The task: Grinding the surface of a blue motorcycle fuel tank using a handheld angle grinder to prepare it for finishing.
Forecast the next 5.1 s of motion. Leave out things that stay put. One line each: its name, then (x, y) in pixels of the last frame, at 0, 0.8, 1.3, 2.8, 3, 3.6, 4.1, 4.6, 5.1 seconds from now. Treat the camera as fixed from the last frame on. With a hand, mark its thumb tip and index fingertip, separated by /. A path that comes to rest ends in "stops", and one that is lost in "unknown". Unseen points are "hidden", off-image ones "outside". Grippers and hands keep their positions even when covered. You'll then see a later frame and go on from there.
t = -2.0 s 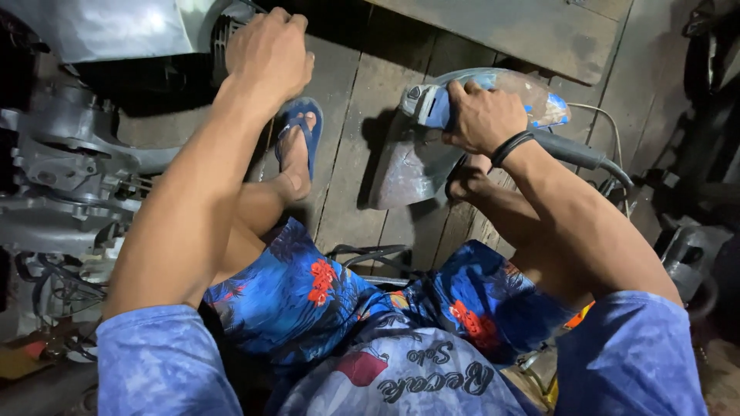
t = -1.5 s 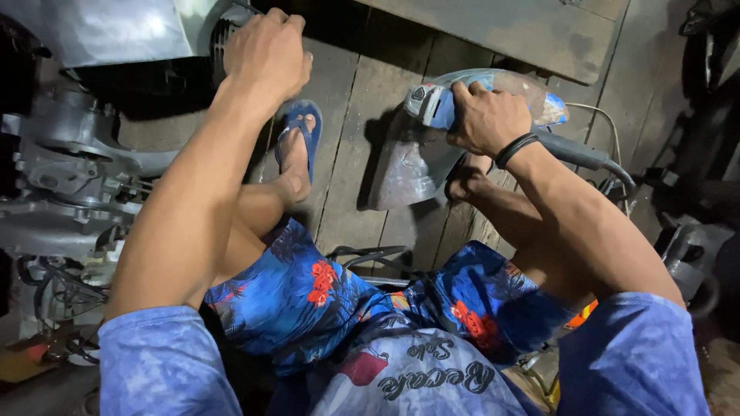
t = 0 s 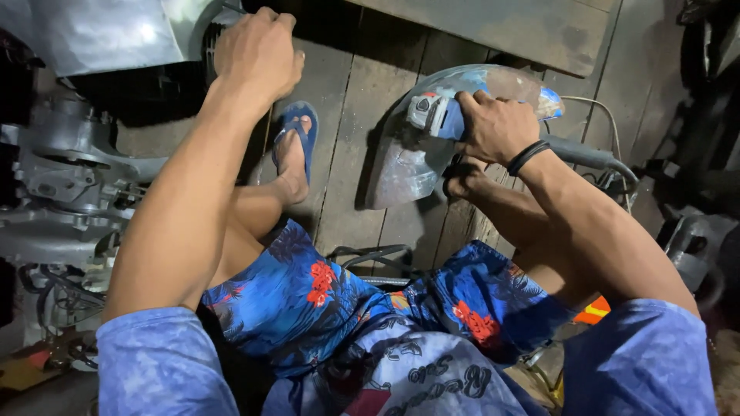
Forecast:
blue and grey angle grinder: (480, 126) (502, 109) (514, 115) (539, 126) (542, 125) (527, 128) (531, 122) (531, 115) (515, 114)
right hand: (450, 146)/(468, 104) (472, 124)/(496, 78) (478, 125)/(506, 84) (505, 136)/(535, 97) (509, 133)/(541, 92) (488, 138)/(517, 87) (496, 134)/(524, 83) (488, 123)/(525, 82) (475, 125)/(507, 83)

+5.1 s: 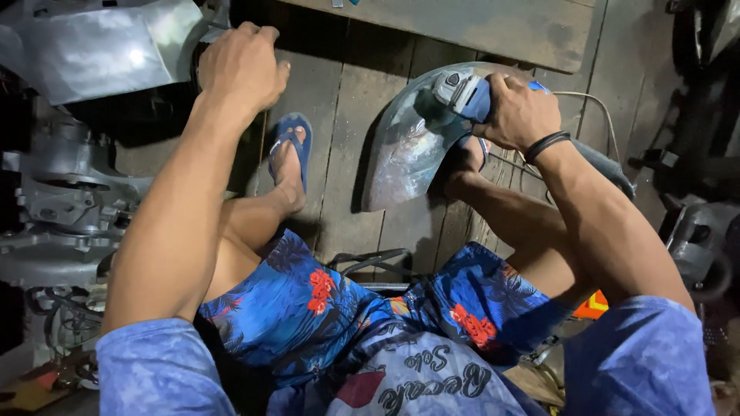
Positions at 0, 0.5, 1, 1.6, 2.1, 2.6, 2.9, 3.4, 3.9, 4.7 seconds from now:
blue and grey angle grinder: (504, 114) (492, 115) (488, 106) (473, 95) (476, 95) (470, 99) (457, 103) (446, 116) (439, 125) (431, 108)
left hand: (284, 62)/(272, 34) (285, 62)/(271, 35) (284, 64)/(272, 36) (281, 63)/(266, 36) (281, 62)/(266, 35) (281, 63)/(267, 34) (280, 63)/(265, 36) (278, 61)/(264, 36) (278, 61)/(262, 34) (269, 62)/(254, 35)
right hand: (465, 128)/(495, 84) (462, 134)/(480, 83) (461, 123)/(480, 75) (446, 117)/(467, 65) (448, 118)/(470, 72) (445, 121)/(463, 73) (431, 127)/(448, 79) (418, 139)/(432, 95) (411, 147)/(424, 106) (414, 96)/(409, 83)

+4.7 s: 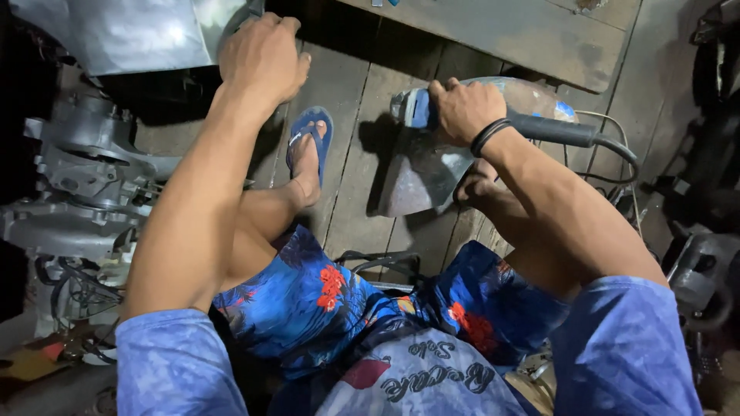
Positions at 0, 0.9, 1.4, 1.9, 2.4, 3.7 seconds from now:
blue and grey angle grinder: (458, 114) (497, 104) (471, 123) (478, 115) (465, 129) (558, 31)
left hand: (305, 54)/(293, 25) (310, 52)/(298, 21) (312, 49)/(300, 21) (310, 50)/(298, 22) (315, 45)/(306, 15) (538, 144)/(540, 145)
right hand: (443, 101)/(438, 87) (466, 123)/(488, 75) (442, 143)/(457, 101) (449, 133)/(463, 89) (438, 142)/(453, 109) (519, 51)/(573, 29)

